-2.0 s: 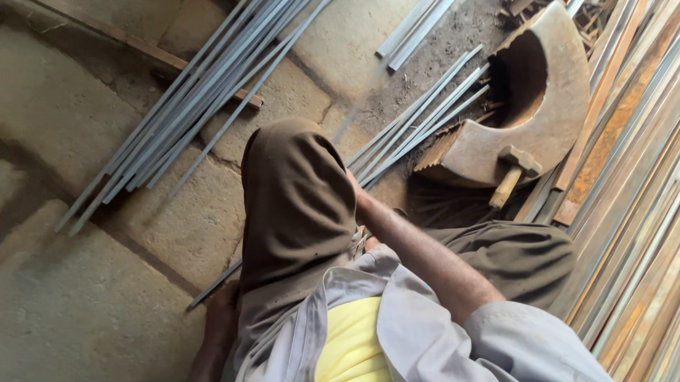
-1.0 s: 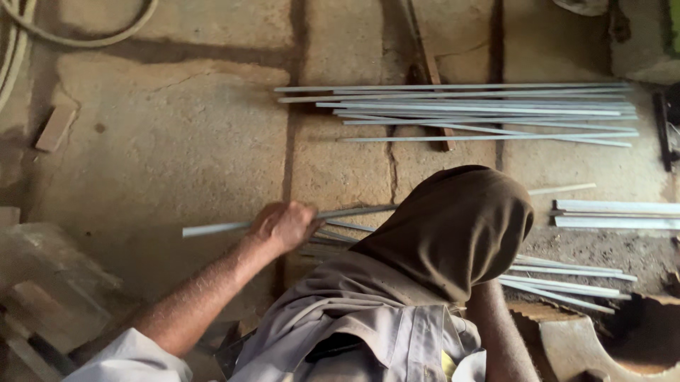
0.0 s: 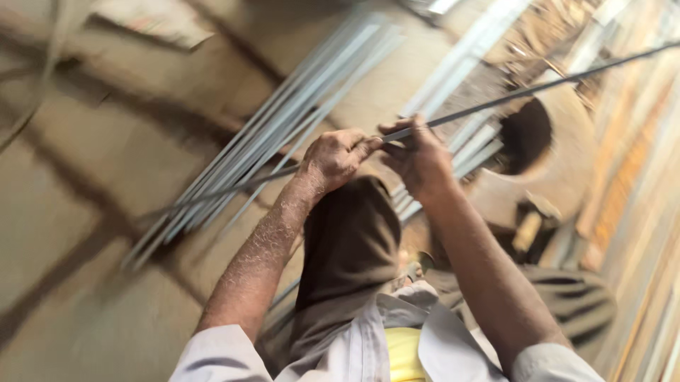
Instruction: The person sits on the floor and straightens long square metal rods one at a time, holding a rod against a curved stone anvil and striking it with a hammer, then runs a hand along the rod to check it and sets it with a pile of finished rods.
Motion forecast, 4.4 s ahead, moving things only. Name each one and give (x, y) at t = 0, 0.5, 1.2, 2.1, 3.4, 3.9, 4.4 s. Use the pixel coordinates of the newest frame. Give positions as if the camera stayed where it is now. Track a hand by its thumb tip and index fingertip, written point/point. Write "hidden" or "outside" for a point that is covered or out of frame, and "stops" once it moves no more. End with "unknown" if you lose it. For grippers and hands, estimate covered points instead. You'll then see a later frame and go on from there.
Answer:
long square gray metal rod: (409, 131) (402, 174) (286, 182) (280, 184) (289, 168) hidden hidden
small sledgehammer with wooden handle: (534, 218) (534, 218) (526, 220) (522, 192) (512, 221) (509, 220) (519, 222)
left hand: (373, 143)/(364, 147) (400, 171)/(376, 179) (285, 180)/(257, 184) (278, 184)/(252, 187) (282, 170)/(256, 173) unknown
right hand: (425, 119)/(406, 125) (489, 175)/(477, 178) (499, 231)/(502, 236) (494, 209)/(502, 216) (494, 228)/(487, 239) (484, 225)/(508, 224) (422, 191)/(462, 165)

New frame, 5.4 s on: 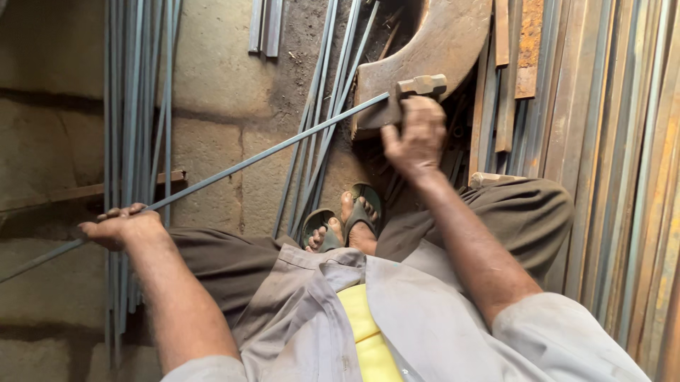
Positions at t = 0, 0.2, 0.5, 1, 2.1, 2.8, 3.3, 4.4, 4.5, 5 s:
long square gray metal rod: (170, 199) (181, 192) (183, 193) (184, 195) (184, 190) (170, 186) (97, 102) (334, 86) (330, 89) (312, 49)
small sledgehammer with wooden handle: (422, 93) (422, 98) (439, 51) (425, 56) (488, 21) (422, 97) stops
left hand: (72, 231)/(103, 220) (71, 224)/(109, 219) (83, 222)/(109, 210) (87, 227)/(113, 217) (76, 217)/(109, 218) (33, 226)/(89, 216) outside (212, 232)/(194, 240) (206, 232)/(186, 243) (146, 187)/(132, 206)
right hand: (385, 130)/(405, 102) (418, 117)/(434, 110) (429, 84)/(431, 87) (415, 97)/(421, 97) (460, 74)/(463, 78) (414, 118)/(421, 122) (271, 158)/(274, 99) (295, 91)/(291, 106) (290, 104)/(286, 117) (443, 133)/(437, 127)

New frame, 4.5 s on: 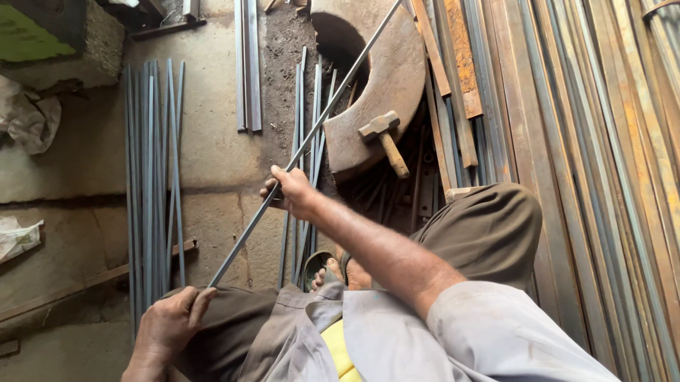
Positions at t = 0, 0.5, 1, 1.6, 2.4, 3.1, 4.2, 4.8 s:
long square gray metal rod: (303, 146) (287, 118) (338, 116) (375, 48) (464, 8) outside (349, 131) (353, 135)
small sledgehammer with wooden handle: (386, 138) (386, 138) (386, 138) (386, 138) (386, 138) (386, 138) (386, 138) (385, 90)
left hand: (210, 291)/(194, 304) (159, 260)/(150, 279) (257, 268)/(246, 285) (320, 165)/(314, 162) (459, 40)/(495, 41) (465, 30)/(491, 50) (309, 204)/(316, 207) (311, 211)/(317, 212)
right hand: (272, 166)/(271, 177) (409, 162)/(405, 158) (408, 210)/(412, 197) (415, 231)/(420, 220) (522, 125)/(455, 116) (534, 105)/(482, 129) (407, 173)/(417, 157) (398, 113)/(395, 126)

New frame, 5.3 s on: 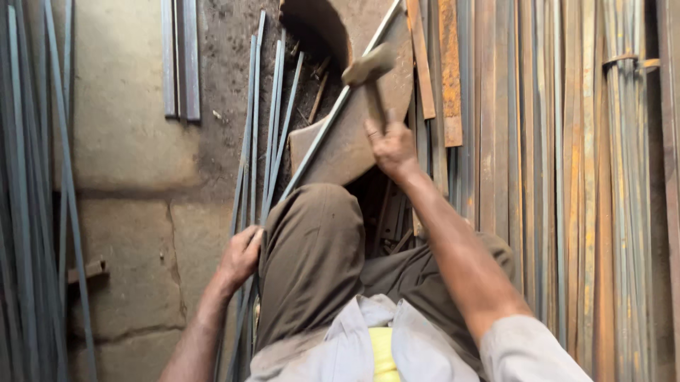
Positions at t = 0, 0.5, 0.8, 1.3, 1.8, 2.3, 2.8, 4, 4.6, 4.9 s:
long square gray metal rod: (314, 146) (314, 144) (315, 145) (349, 78) (513, 141) (592, 162) (591, 153) (285, 162) (281, 174) (288, 165)
small sledgehammer with wooden handle: (372, 83) (373, 84) (368, 145) (370, 156) (370, 156) (370, 156) (370, 156) (370, 156) (442, 41) (387, 66)
left hand: (261, 232)/(267, 232) (257, 240)/(258, 251) (256, 245)/(256, 242) (260, 210)/(262, 214) (491, 198)/(516, 210) (539, 174)/(585, 178) (533, 165)/(572, 158) (184, 298)/(187, 305) (173, 316)/(172, 319) (171, 318)/(171, 321)
right hand: (373, 109)/(387, 103) (372, 115)/(386, 114) (364, 166)/(366, 178) (385, 208)/(387, 199) (527, 317)/(459, 307) (648, 345)/(579, 356) (653, 348)/(580, 369) (371, 193)/(379, 179) (429, 115)/(422, 118) (377, 92)/(403, 67)

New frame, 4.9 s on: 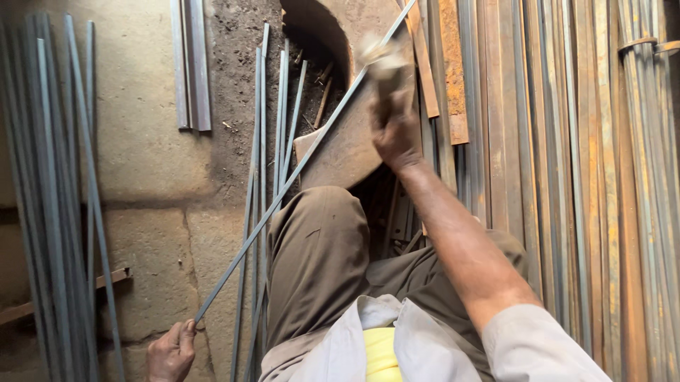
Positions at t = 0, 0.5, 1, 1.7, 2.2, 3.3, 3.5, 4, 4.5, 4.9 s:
long square gray metal rod: (297, 170) (279, 201) (301, 148) (372, 49) (547, 119) (578, 123) (574, 124) (561, 119) (304, 177) (287, 243)
small sledgehammer with wooden handle: (382, 70) (395, 53) (368, 145) stops
left hand: (192, 320)/(192, 323) (180, 349)/(181, 358) (212, 310)/(211, 308) (309, 152)/(308, 151) (508, 129)/(534, 123) (534, 121)/(552, 130) (530, 111)/(552, 111) (516, 110)/(553, 125) (280, 222)/(279, 234) (272, 293)/(266, 286)
right hand: (377, 95)/(401, 69) (380, 94)/(389, 90) (361, 160)/(363, 173) (391, 250)/(386, 240) (585, 254)/(513, 232) (629, 246)/(564, 251) (620, 251)/(553, 240) (605, 246)/(536, 248) (345, 226)/(344, 207) (323, 153)/(310, 150)

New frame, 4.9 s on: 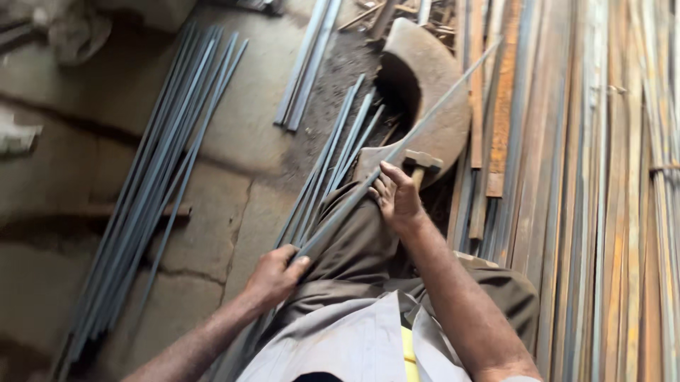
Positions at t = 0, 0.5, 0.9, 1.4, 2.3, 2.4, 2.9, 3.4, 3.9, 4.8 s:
long square gray metal rod: (329, 225) (209, 213) (150, 223) hidden hidden hidden hidden hidden hidden hidden
long square gray metal rod: hidden (275, 252) (275, 252) (275, 252) (292, 242) (287, 244) (312, 190) (294, 221) (252, 224) (251, 246)
left hand: (304, 260)/(298, 257) (206, 272)/(202, 274) (142, 267)/(130, 271) (276, 270)/(269, 274) (259, 276)/(257, 287) (251, 276)/(247, 287) (279, 208)/(273, 217) (239, 263)/(234, 272) (210, 280)/(192, 290) (172, 297)/(148, 318)
right hand: (384, 162)/(372, 161) (316, 238)/(314, 222) (317, 237)/(316, 223) (319, 238)/(318, 226) (315, 242)/(316, 232) (315, 242)/(315, 232) (314, 243)/(314, 232) (325, 233)/(325, 222) (376, 173)/(378, 158) (408, 198)/(425, 195)

